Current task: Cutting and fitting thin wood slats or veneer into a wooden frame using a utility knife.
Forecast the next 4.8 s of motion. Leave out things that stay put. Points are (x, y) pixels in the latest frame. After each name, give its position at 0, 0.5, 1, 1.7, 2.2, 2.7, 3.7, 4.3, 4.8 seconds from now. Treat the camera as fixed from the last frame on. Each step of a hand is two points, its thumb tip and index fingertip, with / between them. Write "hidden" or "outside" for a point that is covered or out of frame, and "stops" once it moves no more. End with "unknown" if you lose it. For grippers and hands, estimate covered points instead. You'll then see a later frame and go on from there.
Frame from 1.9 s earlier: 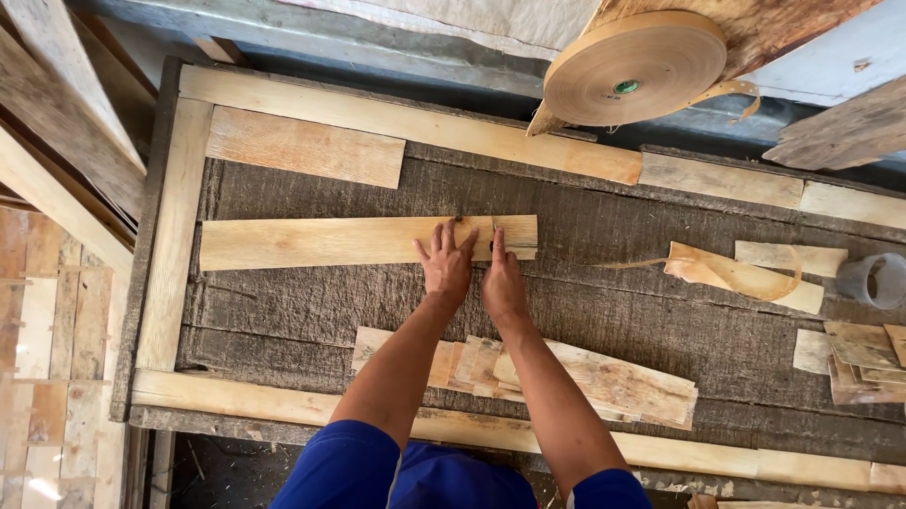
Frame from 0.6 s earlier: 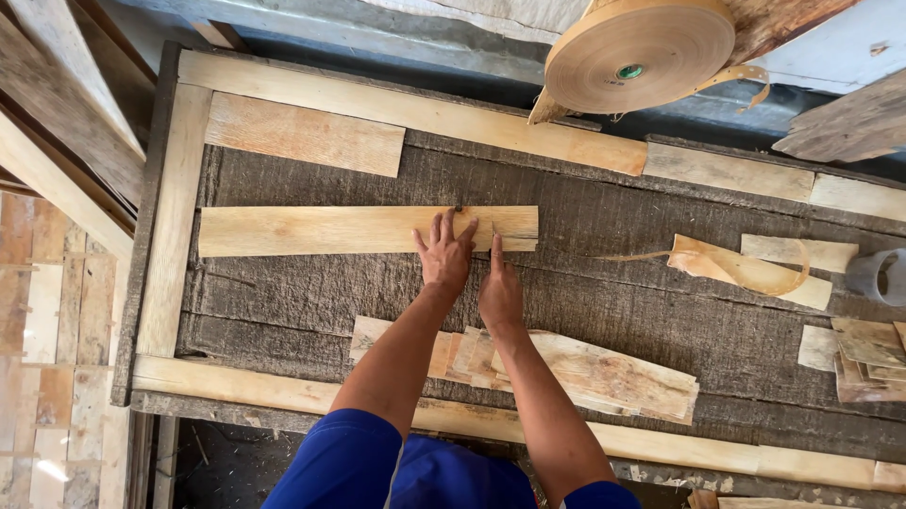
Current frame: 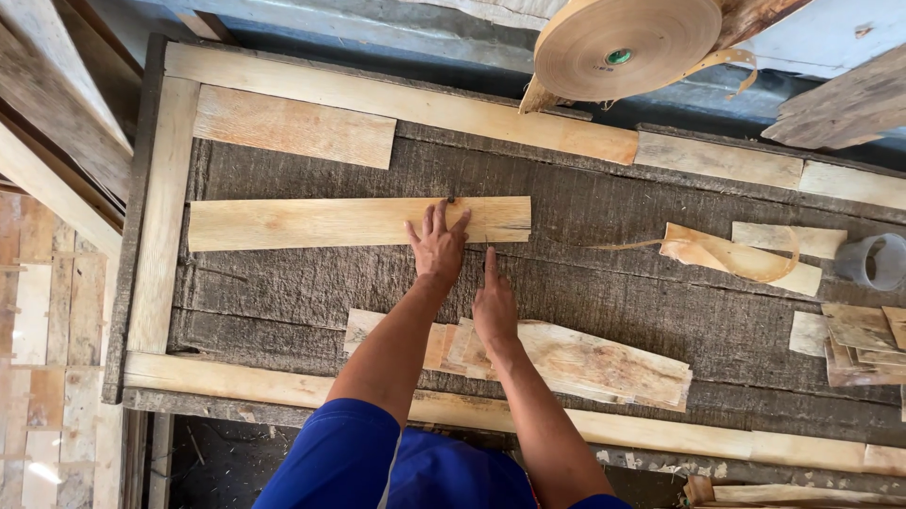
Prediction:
red utility knife: (488, 247) (506, 265) (489, 233) (487, 224) (487, 238) (490, 259) (486, 231) (487, 248) (493, 273)
left hand: (463, 235)/(467, 211) (466, 254)/(468, 219) (460, 248)/(471, 218) (460, 249)/(470, 217) (462, 248)/(470, 217) (458, 249)/(470, 217) (461, 251)/(470, 219) stops
right hand: (481, 288)/(496, 250) (502, 286)/(517, 248) (487, 253)/(499, 215) (486, 240)/(498, 207) (483, 261)/(498, 223) (487, 294)/(499, 257) (484, 250)/(498, 213) (486, 284)/(497, 247) (490, 295)/(502, 258)

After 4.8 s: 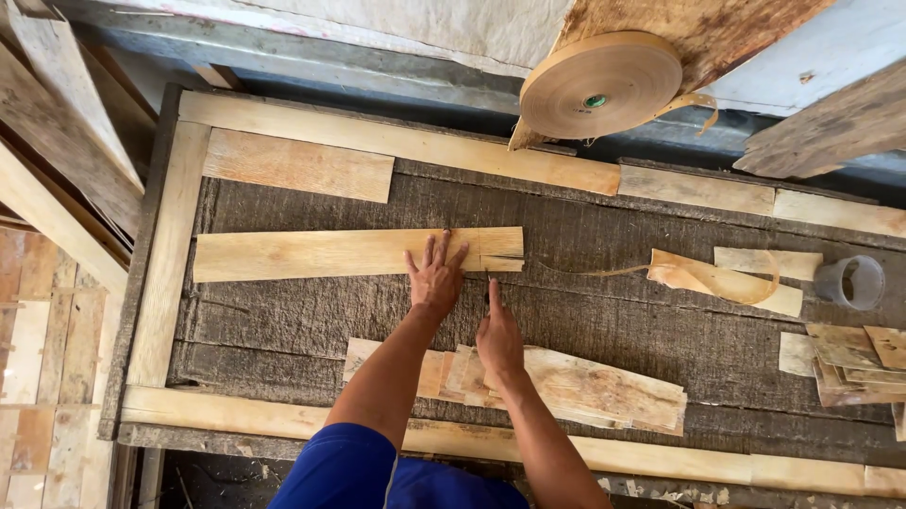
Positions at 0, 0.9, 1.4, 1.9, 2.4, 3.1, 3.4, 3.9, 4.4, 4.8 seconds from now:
red utility knife: (488, 293) (482, 253) (482, 279) (483, 289) (483, 293) (483, 254) (482, 252) (487, 267) (502, 306) (510, 319)
right hand: (486, 314)/(497, 278) (480, 274)/(493, 237) (482, 303)/(492, 265) (478, 314)/(492, 279) (479, 320)/(491, 283) (483, 270)/(494, 233) (481, 270)/(494, 233) (488, 282)/(497, 247) (509, 313)/(517, 308) (497, 268)/(503, 212)

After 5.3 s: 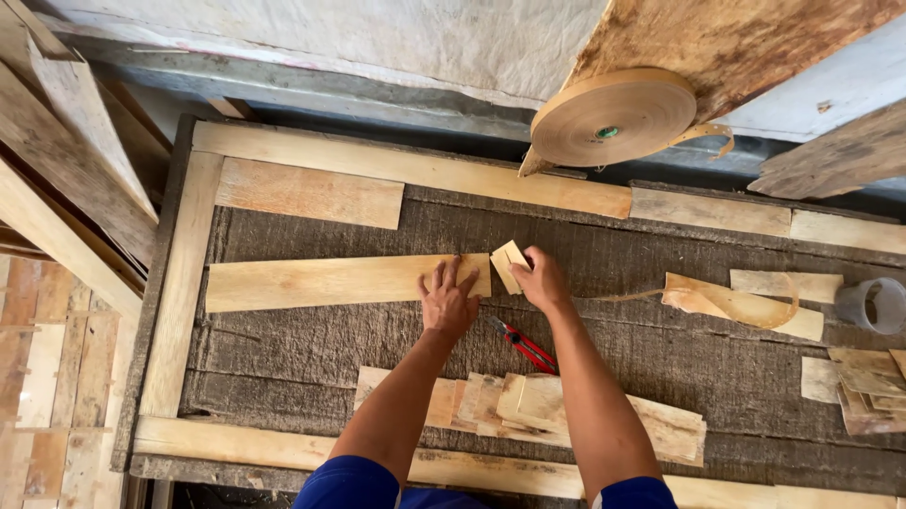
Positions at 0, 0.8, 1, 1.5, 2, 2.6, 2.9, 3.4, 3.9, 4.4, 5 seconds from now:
long pale veneer strip: (348, 281) (347, 287) (345, 288) (355, 292) (407, 318) (499, 293) (526, 255) (538, 229) stops
small cracked veneer offcut: (511, 266) (468, 150) hidden hidden hidden hidden hidden hidden hidden hidden hidden
left hand: (477, 298)/(475, 271) (469, 280)/(466, 273) (458, 283)/(463, 272) (440, 316)/(428, 260) (482, 276)/(430, 232) (425, 252)/(426, 253) (434, 252)/(430, 258) (448, 265)/(435, 228) stops
right hand: (511, 266)/(518, 265) (481, 170)/(479, 160) (490, 197)/(488, 187) (514, 288)/(509, 283) (441, 320)/(442, 305) (451, 297)/(486, 237) (477, 270)/(493, 213) (498, 253)/(506, 197) (498, 253)/(503, 200) (497, 253)/(500, 203) (499, 252)/(498, 213)

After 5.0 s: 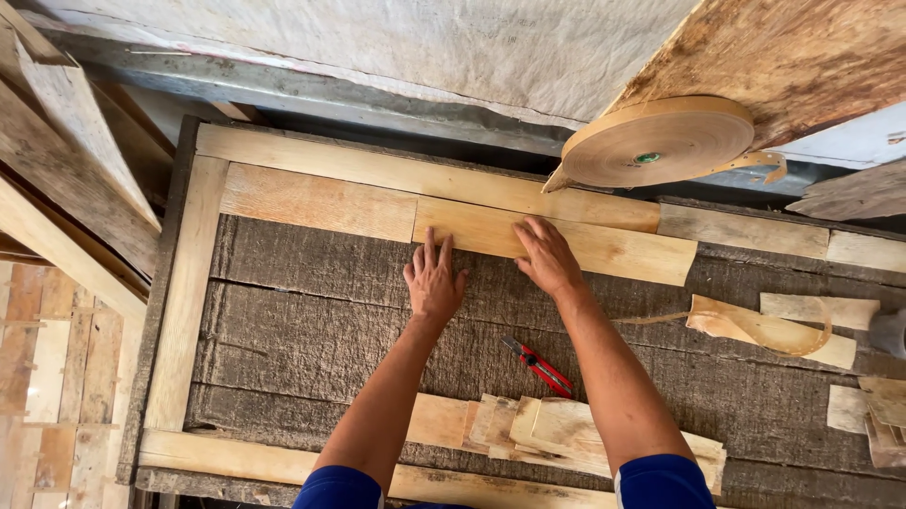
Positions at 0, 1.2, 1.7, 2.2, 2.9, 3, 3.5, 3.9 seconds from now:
left hand: (462, 272)/(445, 234) (460, 277)/(442, 244) (461, 278)/(442, 242) (463, 277)/(443, 241) (462, 279)/(442, 242) (463, 279)/(442, 242) (459, 290)/(442, 255) (466, 329)/(457, 296)
right hand: (516, 264)/(517, 223) (507, 277)/(510, 226) (506, 266)/(508, 217) (503, 262)/(508, 220) (500, 263)/(506, 222) (500, 263)/(506, 222) (515, 297)/(526, 273) (534, 382)/(552, 360)

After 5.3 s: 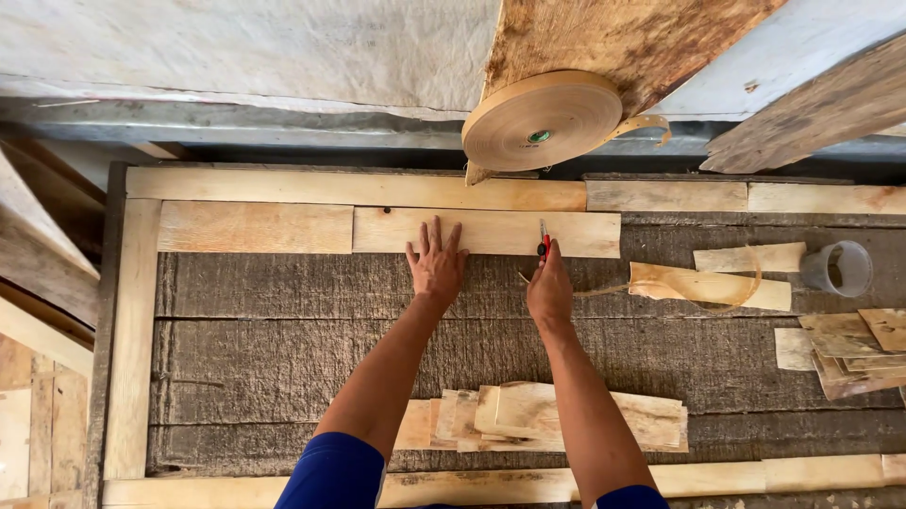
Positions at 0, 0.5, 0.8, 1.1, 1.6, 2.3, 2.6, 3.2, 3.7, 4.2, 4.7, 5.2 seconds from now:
red utility knife: (544, 247) (543, 248) (544, 247) (544, 246) (544, 247) (515, 313) (506, 332) (522, 336) stops
short brown-stained veneer slat: (612, 416) (612, 416) (612, 416) (612, 416) (612, 416) (612, 416) (612, 416) (612, 416) (589, 408) (467, 342) (401, 346) (350, 323)
left hand: (466, 248)/(458, 220) (465, 250)/(459, 223) (464, 251)/(458, 223) (465, 252)/(459, 222) (465, 251)/(458, 223) (451, 298)/(444, 274) (440, 339)/(436, 321) (436, 371)/(435, 349) (457, 370)/(453, 352) (473, 392)/(436, 339) (382, 375)/(374, 327) (322, 372)/(314, 336)
right hand: (542, 263)/(557, 241) (540, 267)/(557, 240) (539, 266)/(557, 239) (540, 267)/(557, 238) (542, 265)/(558, 241) (523, 326)/(526, 320) (523, 341)/(517, 323) (508, 395)/(521, 353) (513, 367)/(517, 361) (538, 303)/(546, 299) (496, 331)/(491, 328) (443, 332)/(438, 330)

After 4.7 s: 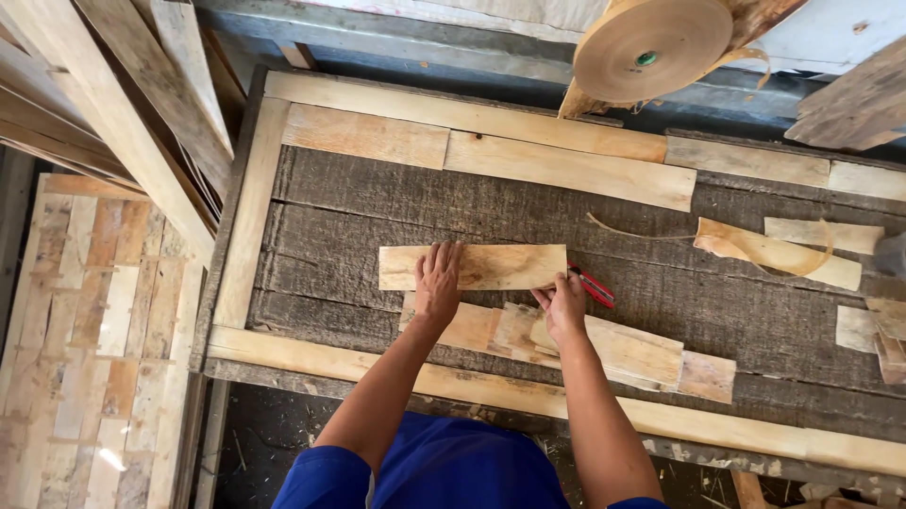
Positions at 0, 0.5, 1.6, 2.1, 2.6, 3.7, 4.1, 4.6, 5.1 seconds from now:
short brown-stained veneer slat: (473, 267) (429, 240) (380, 190) (371, 178) (366, 176) (373, 191) (390, 223) (375, 213) (357, 178)
left hand: (453, 287)/(456, 241) (401, 275)/(401, 242) (361, 229)/(351, 195) (354, 214)/(340, 182) (355, 214)/(337, 180) (368, 203)/(371, 198) (369, 221)/(376, 202) (375, 229)/(377, 216) (337, 214)/(321, 192)
right hand: (560, 273)/(555, 270) (510, 265)/(506, 263) (463, 219)/(461, 217) (455, 204)/(453, 203) (450, 202)/(449, 201) (426, 261)/(428, 255) (425, 237)/(432, 228) (360, 233)/(378, 187) (356, 205)/(351, 155)

